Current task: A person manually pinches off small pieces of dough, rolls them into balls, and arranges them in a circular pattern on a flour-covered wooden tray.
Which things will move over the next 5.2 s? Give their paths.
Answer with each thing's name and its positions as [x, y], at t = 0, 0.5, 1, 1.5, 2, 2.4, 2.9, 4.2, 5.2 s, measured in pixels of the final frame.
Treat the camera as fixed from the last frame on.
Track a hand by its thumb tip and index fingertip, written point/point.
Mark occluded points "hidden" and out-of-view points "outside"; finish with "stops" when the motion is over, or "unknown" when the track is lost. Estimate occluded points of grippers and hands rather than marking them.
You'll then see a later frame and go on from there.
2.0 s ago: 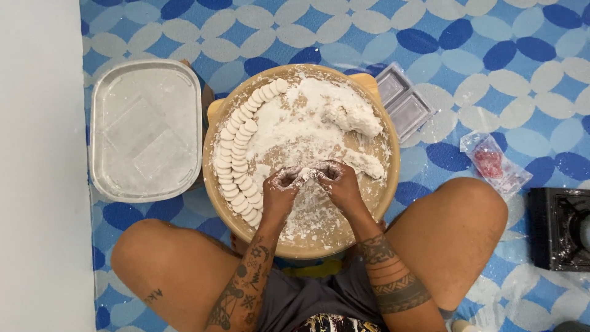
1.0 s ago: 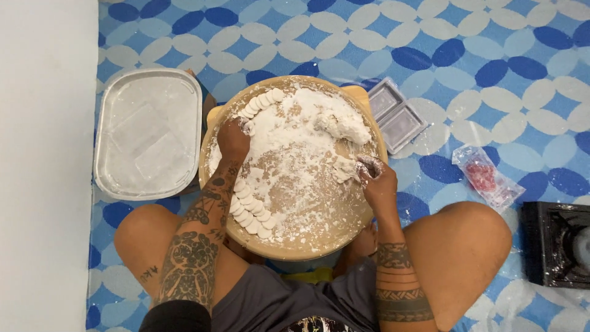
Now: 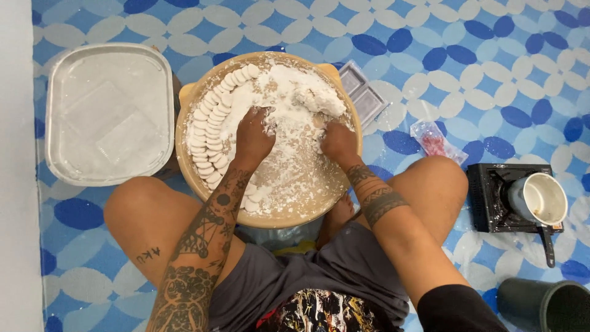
small white dough piece: hidden hidden hidden [325, 117] [308, 114] [295, 113] [280, 111] [273, 124] [273, 126]
left hand: [271, 128]/[272, 112] [268, 142]/[266, 127] [281, 144]/[280, 132] [301, 139]/[296, 122] [286, 129]/[280, 120] [287, 123]/[282, 114] [276, 122]/[268, 112] [276, 126]/[274, 122] [278, 132]/[273, 129]
right hand: [325, 139]/[327, 136] [323, 142]/[327, 132] [330, 143]/[323, 130] [325, 125]/[322, 119] [340, 126]/[344, 120] [321, 131]/[329, 128] [285, 108]/[283, 103] [323, 141]/[316, 140] [317, 140]/[320, 131]

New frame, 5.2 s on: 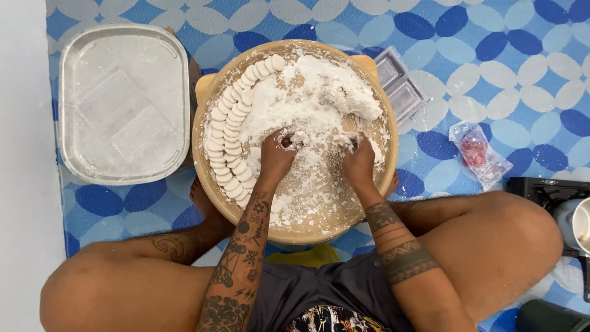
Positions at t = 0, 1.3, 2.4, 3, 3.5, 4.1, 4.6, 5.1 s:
small white dough piece: [296, 139] [299, 137] [310, 137] [298, 137] [299, 139] [300, 130] [307, 136] [300, 133]
left hand: [302, 147]/[296, 142] [295, 145]/[290, 137] [300, 148]/[297, 140] [297, 145]/[292, 135] [297, 150]/[286, 138] [290, 146]/[285, 139] [301, 153]/[298, 141] [294, 145]/[288, 141]
right hand: [344, 152]/[348, 142] [310, 146]/[307, 148] [324, 135]/[322, 125] [302, 142]/[301, 133] [306, 143]/[305, 147] [319, 132]/[313, 132] [308, 138]/[309, 139] [305, 134]/[303, 130]

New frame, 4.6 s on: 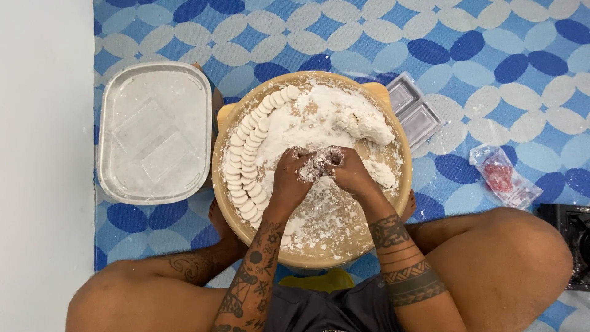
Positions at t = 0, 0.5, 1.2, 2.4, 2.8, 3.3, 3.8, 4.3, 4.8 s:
left hand: [312, 177]/[309, 165] [305, 168]/[300, 164] [304, 175]/[304, 161] [309, 168]/[306, 160] [315, 163]/[304, 146] [308, 165]/[303, 159] [311, 168]/[313, 154] [308, 171]/[306, 162] [305, 166]/[305, 159]
right hand: [317, 163]/[319, 163] [316, 158]/[314, 154] [325, 157]/[323, 147] [328, 151]/[323, 144] [324, 152]/[323, 145] [318, 154]/[313, 140] [319, 165]/[317, 139] [320, 167]/[324, 153] [317, 155]/[314, 148]

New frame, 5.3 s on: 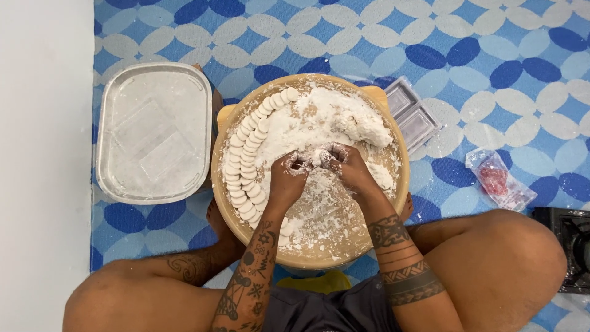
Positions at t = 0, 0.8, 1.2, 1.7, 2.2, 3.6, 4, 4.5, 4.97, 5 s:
small white dough piece: [318, 156] [316, 155] [314, 160] [317, 155] [314, 154] [304, 154] stops
left hand: [310, 168]/[309, 166] [307, 169]/[304, 161] [309, 168]/[303, 158] [309, 166]/[307, 157] [313, 166]/[310, 155] [305, 155]/[300, 144] [300, 157]/[300, 156] stops
right hand: [319, 154]/[317, 153] [317, 157]/[317, 136] [315, 160]/[312, 137] [323, 154]/[322, 148] [321, 151]/[319, 145] [312, 157]/[308, 146] [313, 164]/[313, 143] [314, 158]/[310, 148] [311, 168]/[309, 154] [311, 168]/[309, 155]

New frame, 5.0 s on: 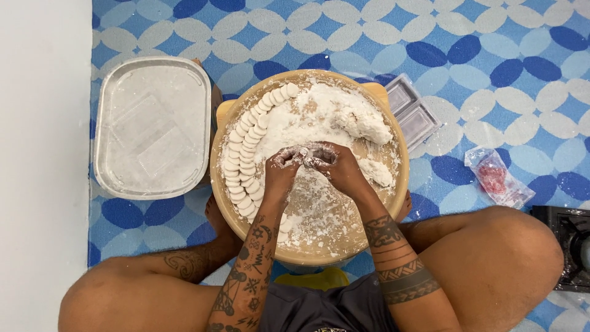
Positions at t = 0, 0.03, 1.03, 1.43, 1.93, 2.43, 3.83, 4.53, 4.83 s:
right hand: [311, 164]/[309, 150] [312, 164]/[309, 151] [312, 158]/[315, 140] [312, 155]/[311, 145] [308, 157]/[305, 143] [320, 150]/[317, 141] [312, 164]/[309, 150] [318, 155]/[318, 140] [321, 149]/[316, 150]

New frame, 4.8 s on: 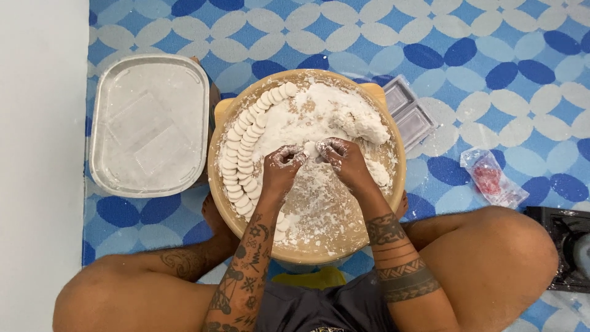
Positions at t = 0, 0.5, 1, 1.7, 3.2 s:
small white dough piece: [311, 149] [308, 152] [313, 149] [312, 150] [294, 140]
left hand: [303, 158]/[302, 153] [299, 159]/[301, 159] [309, 155]/[305, 147] [307, 150]/[305, 144] [290, 147]/[287, 142]
right hand: [320, 148]/[314, 149] [317, 152]/[314, 152] [323, 145]/[319, 147] [321, 142]/[317, 148] [300, 138]/[298, 132]

